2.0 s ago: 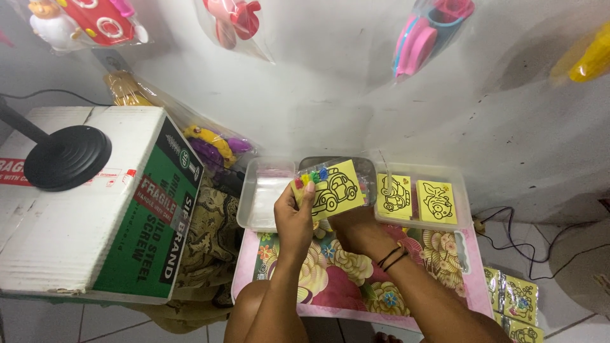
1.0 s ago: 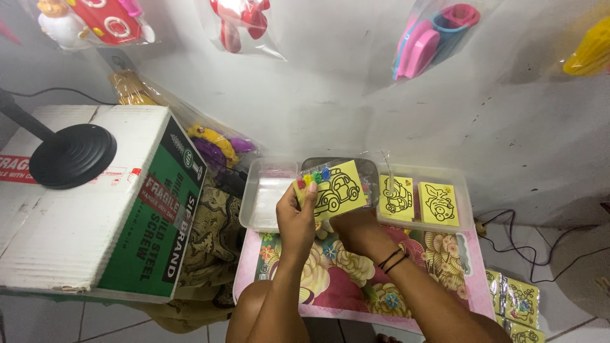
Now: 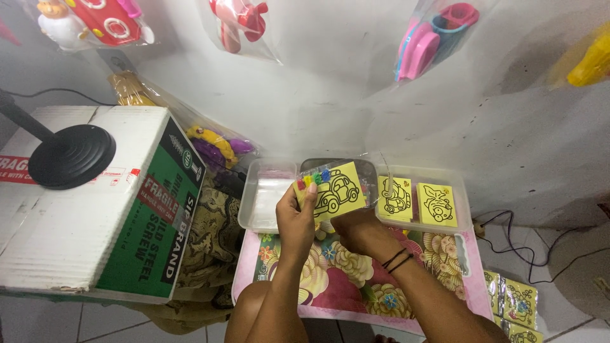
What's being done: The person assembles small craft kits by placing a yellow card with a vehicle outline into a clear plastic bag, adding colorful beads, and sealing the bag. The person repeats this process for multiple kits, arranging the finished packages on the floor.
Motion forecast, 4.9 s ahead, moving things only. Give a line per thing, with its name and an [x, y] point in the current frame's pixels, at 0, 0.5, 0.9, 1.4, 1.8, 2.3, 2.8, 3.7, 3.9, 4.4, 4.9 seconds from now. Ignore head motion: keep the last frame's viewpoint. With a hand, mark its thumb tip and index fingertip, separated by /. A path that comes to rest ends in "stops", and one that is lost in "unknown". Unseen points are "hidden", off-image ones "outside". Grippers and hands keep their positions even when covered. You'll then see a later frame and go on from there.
right hand: [338, 232]/[339, 230] [348, 236]/[348, 232] [363, 232]/[356, 232] [354, 230]/[348, 229] [346, 229]/[341, 230] [353, 238]/[348, 238] [345, 236]/[341, 231] [341, 243]/[341, 243] [340, 241]/[342, 243] [338, 243]/[339, 242] [343, 234]/[345, 231]

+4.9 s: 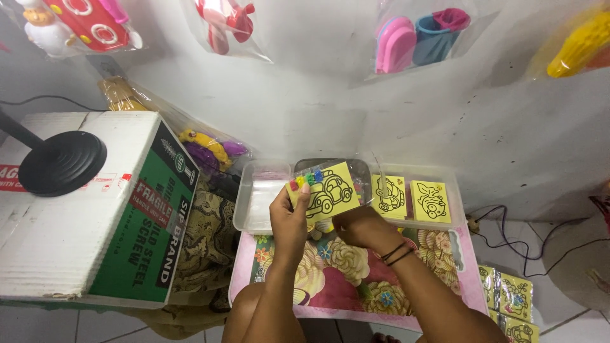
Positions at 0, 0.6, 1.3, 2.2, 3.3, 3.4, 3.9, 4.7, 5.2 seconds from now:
clear bag with yellow car card and colorful beads: [326, 191] [326, 197] [350, 208] [351, 210] [336, 194] [336, 193] [366, 202] [342, 202] [358, 202]
left hand: [307, 186]/[313, 189] [307, 187]/[312, 185] [345, 201]/[340, 195] [352, 208]/[341, 198] [340, 193]/[321, 192] [342, 193]/[319, 193] [349, 202]/[340, 200] [350, 215]/[339, 194] [349, 211]/[343, 196]
right hand: [338, 234]/[340, 231] [396, 187]/[395, 181] [373, 211]/[371, 204] [373, 218]/[370, 209] [389, 185]/[411, 159] [379, 191]/[409, 159] [376, 199]/[417, 154] [363, 221]/[371, 165] [381, 206]/[400, 156]

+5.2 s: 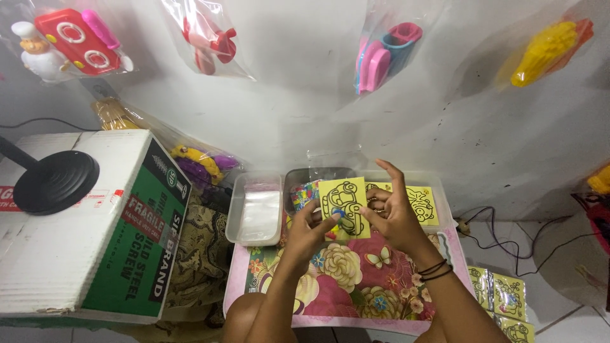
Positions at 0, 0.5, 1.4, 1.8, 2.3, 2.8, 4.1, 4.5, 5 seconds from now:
clear bag with yellow car card and colorful beads: [344, 208] [345, 215] [339, 220] [341, 219] [341, 220] [346, 223] [347, 225] [350, 232] [351, 237]
left hand: [336, 216]/[330, 203] [330, 205]/[326, 197] [330, 207]/[326, 195] [328, 208]/[323, 198] [328, 207]/[322, 197] [334, 212]/[329, 201] [322, 210]/[323, 210] [321, 208]/[323, 208] [324, 212]/[325, 219]
right hand: [367, 211]/[382, 162] [366, 215]/[377, 163] [361, 222]/[365, 170] [362, 220]/[366, 169] [363, 220]/[366, 171] [367, 211]/[372, 166] [367, 206]/[363, 202] [365, 210]/[360, 207] [365, 209]/[361, 207]

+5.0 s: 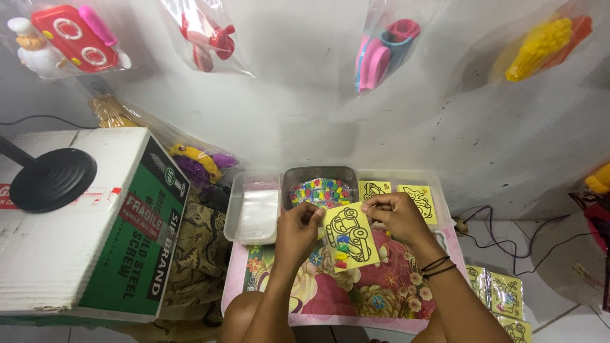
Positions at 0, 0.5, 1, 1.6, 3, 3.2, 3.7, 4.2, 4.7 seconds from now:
clear bag with yellow car card and colorful beads: [350, 236] [349, 237] [349, 239] [352, 230] [338, 228] [339, 224] [340, 214] [336, 215] [334, 214]
left hand: [322, 211]/[324, 218] [320, 211]/[323, 211] [317, 211]/[322, 210] [315, 214]/[324, 203] [314, 204]/[317, 216] [311, 201]/[315, 214] [334, 231]/[321, 189] [334, 222]/[319, 188] [330, 223]/[317, 188]
right hand: [364, 208]/[360, 206] [366, 211]/[361, 207] [368, 213]/[360, 211] [367, 204]/[364, 203] [379, 206]/[370, 204] [348, 220]/[342, 204] [346, 214]/[345, 201] [349, 223]/[339, 197] [347, 229]/[351, 186]

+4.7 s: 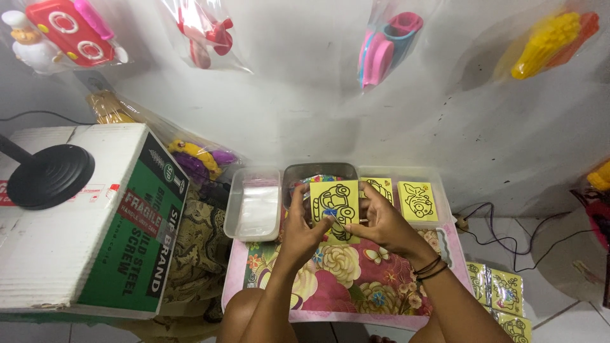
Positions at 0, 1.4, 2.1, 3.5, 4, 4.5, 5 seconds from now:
clear bag with yellow car card and colorful beads: [335, 211] [334, 213] [342, 216] stops
left hand: [330, 220]/[317, 185] [338, 216]/[317, 187] [322, 200]/[310, 187] [314, 196]/[318, 201] [304, 192]/[313, 200] [325, 206]/[320, 217] [323, 203]/[318, 217]
right hand: [347, 226]/[351, 182] [352, 205]/[350, 180] [360, 203]/[360, 180] [357, 206]/[356, 183] [361, 204]/[359, 180] [358, 205]/[357, 178] [361, 200]/[356, 182]

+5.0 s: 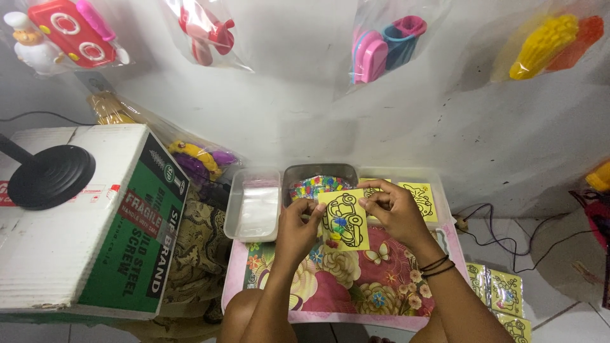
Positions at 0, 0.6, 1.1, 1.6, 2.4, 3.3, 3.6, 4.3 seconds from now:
left hand: [324, 203]/[319, 217] [345, 225]/[323, 213] [352, 219]/[322, 216] [344, 207]/[325, 214] [319, 199]/[318, 193] [313, 196]/[315, 203] stops
right hand: [361, 201]/[357, 183] [364, 201]/[362, 197] [361, 202]/[360, 199] [364, 200]/[362, 197] [365, 198]/[364, 197] [388, 197]/[390, 210] [387, 201]/[390, 213] [368, 190]/[373, 221]

